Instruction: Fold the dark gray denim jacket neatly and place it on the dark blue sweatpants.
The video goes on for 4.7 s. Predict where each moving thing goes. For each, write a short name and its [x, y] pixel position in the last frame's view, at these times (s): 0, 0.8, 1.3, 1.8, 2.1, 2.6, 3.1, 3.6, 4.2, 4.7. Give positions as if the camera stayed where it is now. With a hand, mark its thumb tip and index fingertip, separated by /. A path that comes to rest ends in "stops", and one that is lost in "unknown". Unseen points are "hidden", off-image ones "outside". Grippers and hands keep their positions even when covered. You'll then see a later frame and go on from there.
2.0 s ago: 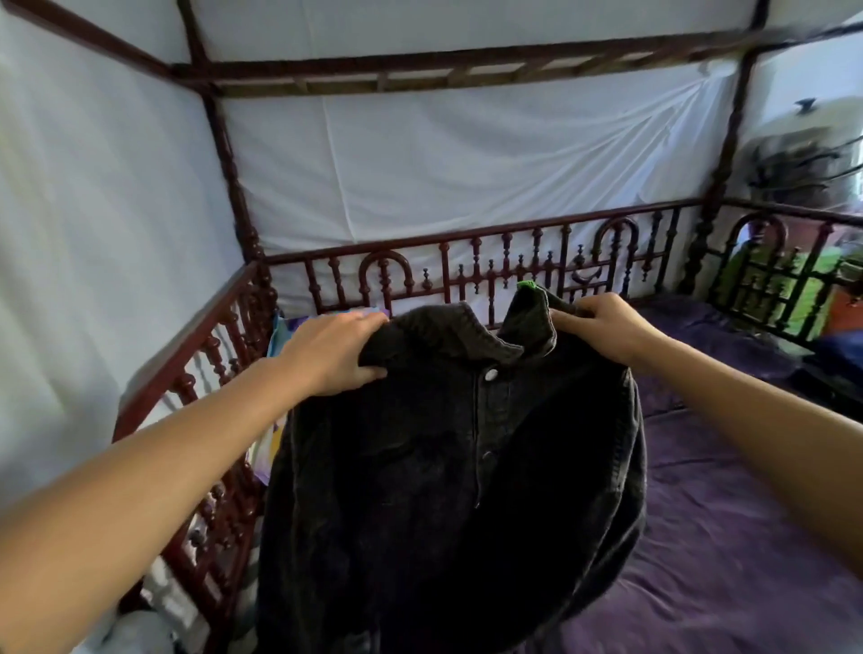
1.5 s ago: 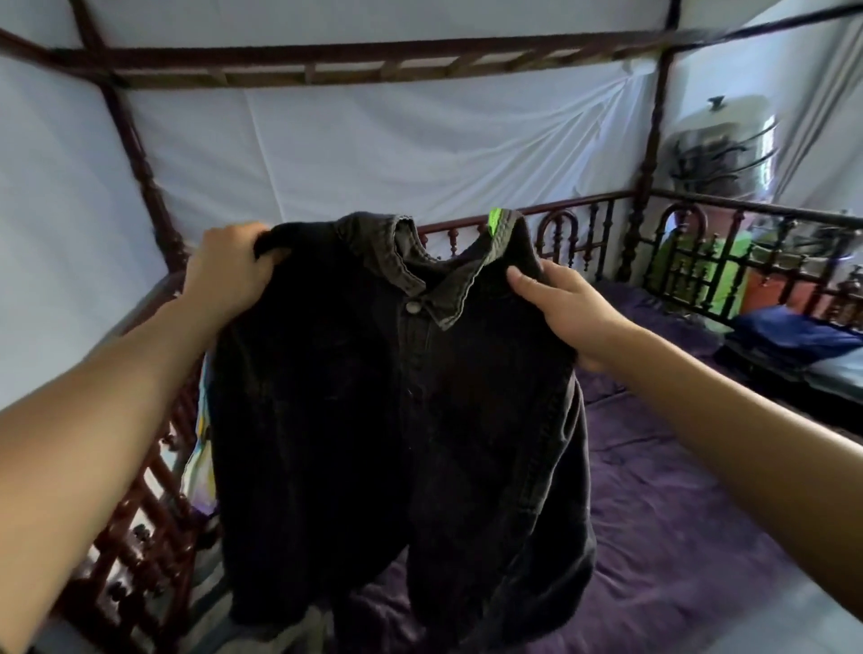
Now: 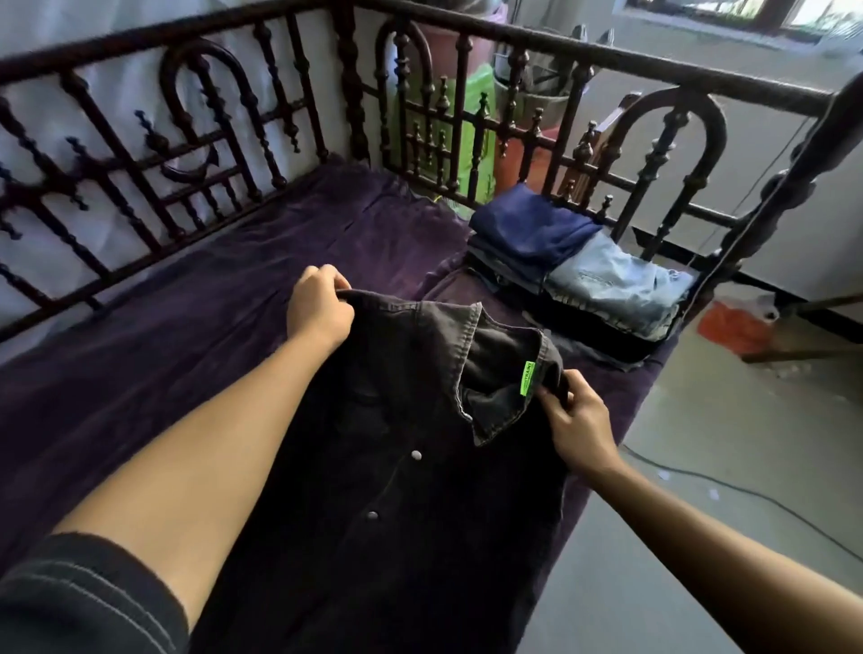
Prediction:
dark gray denim jacket: [384, 519] [451, 450] [439, 452] [402, 474] [403, 497] [377, 520] [369, 488] [377, 491] [363, 486] [357, 522]
left hand: [326, 303]/[344, 291] [485, 370]/[481, 353] [453, 385]/[449, 387] [442, 521]/[432, 505] [366, 611]/[354, 608] [196, 633]/[167, 648] [162, 526]/[146, 520] [162, 492]/[136, 530] [236, 606]/[205, 610] outside/[204, 638]
right hand: [536, 389]/[539, 387] [519, 383]/[521, 387] [521, 417]/[499, 399] [484, 404]/[476, 399] [436, 468]/[427, 461] [304, 487]/[291, 453] [293, 317]/[292, 314] [329, 410]/[320, 390] [341, 499]/[322, 485] [361, 608]/[352, 578]

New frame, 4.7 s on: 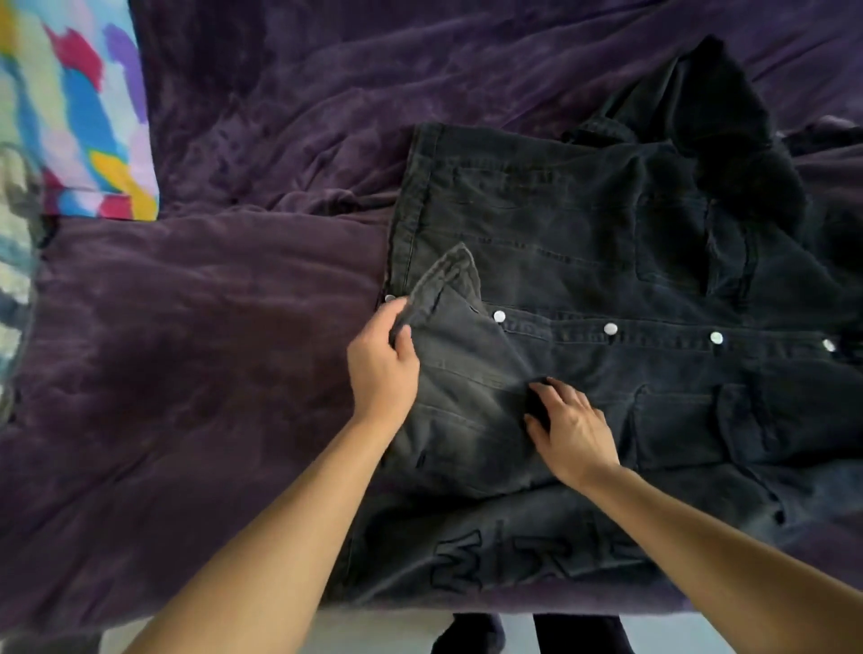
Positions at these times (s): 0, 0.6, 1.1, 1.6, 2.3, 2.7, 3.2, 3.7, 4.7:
dark gray denim jacket: [607, 337] [614, 374] [640, 377] [643, 362] [634, 350] [623, 344] [639, 329] [639, 317] [631, 318]
left hand: [405, 325]/[401, 298] [384, 495]/[374, 492] [406, 466]/[407, 480] [396, 421]/[397, 414] [383, 467]/[384, 466] [441, 473]/[443, 428] [559, 297]/[552, 265] [615, 144]/[608, 110] [484, 176]/[467, 159]
right hand: [527, 413]/[534, 380] [539, 615]/[546, 531] [663, 547]/[670, 542] [777, 449]/[815, 471] [711, 532]/[689, 523] [628, 514]/[638, 455] [753, 245]/[753, 237] [726, 188]/[729, 184] [740, 273]/[727, 266]

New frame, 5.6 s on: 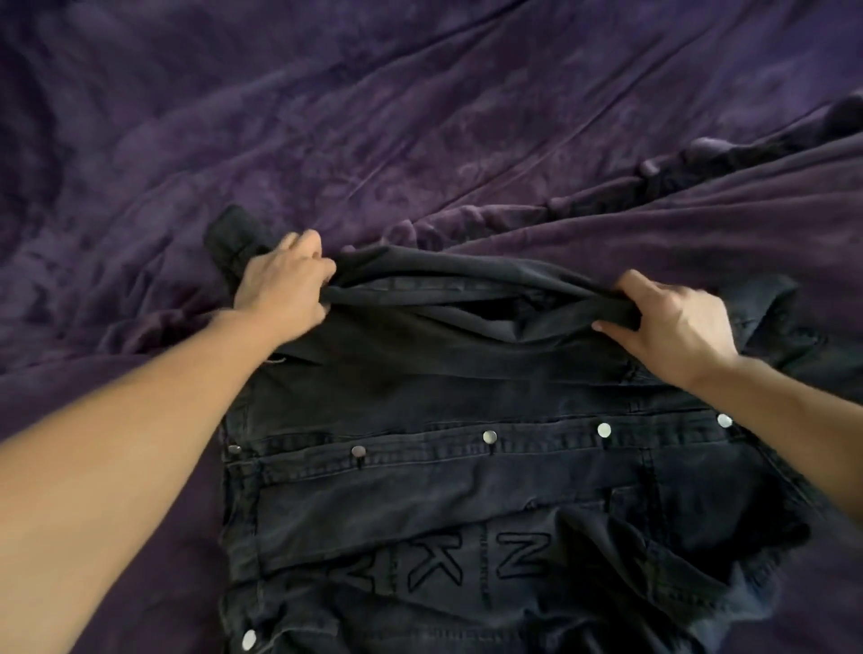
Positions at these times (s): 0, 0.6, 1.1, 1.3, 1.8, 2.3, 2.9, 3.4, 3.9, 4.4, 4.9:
dark gray denim jacket: [499, 445] [534, 574] [513, 562] [519, 569] [548, 598] [481, 597] [463, 576] [299, 639] [243, 631] [324, 554] [317, 585]
left hand: [324, 297]/[321, 281] outside [439, 603]/[434, 540] [533, 611]/[530, 548] [638, 605]/[657, 562] [528, 543]/[539, 498] [518, 549]/[523, 501] [149, 585]/[167, 568] [150, 558]/[164, 505] [299, 510]/[280, 451] [263, 528]/[221, 476]
right hand: [594, 322]/[625, 299] outside/[685, 648] [741, 588]/[760, 538] [853, 550]/outside outside [591, 627]/[566, 565] [649, 565]/[640, 527] [275, 589]/[329, 548] [306, 611]/[303, 559] [346, 553]/[381, 496] [361, 546]/[432, 492]

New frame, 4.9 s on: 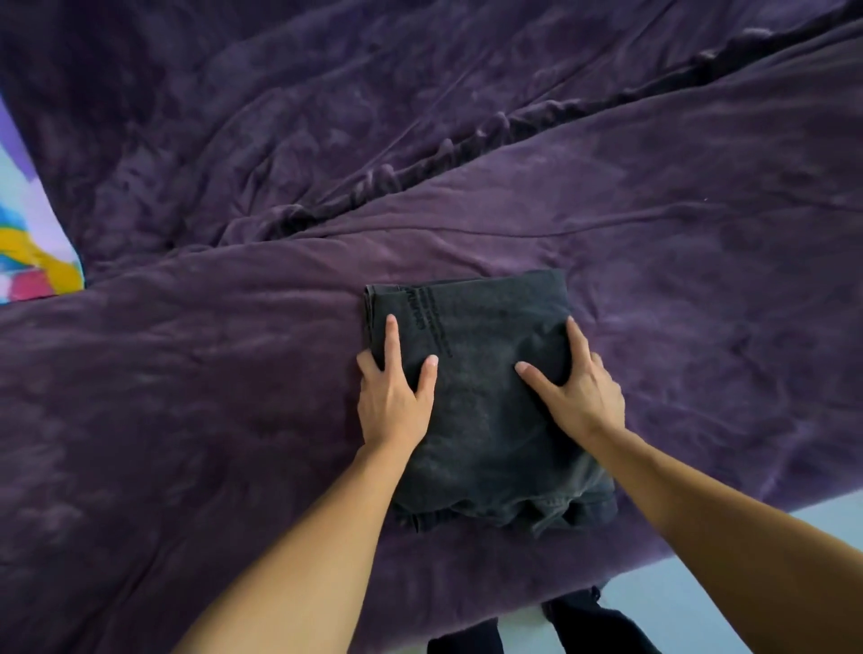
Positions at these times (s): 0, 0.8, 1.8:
dark gray denim jacket: [485, 401] outside outside
left hand: [432, 356]/[388, 315] outside outside
right hand: [521, 363]/[572, 318] outside outside

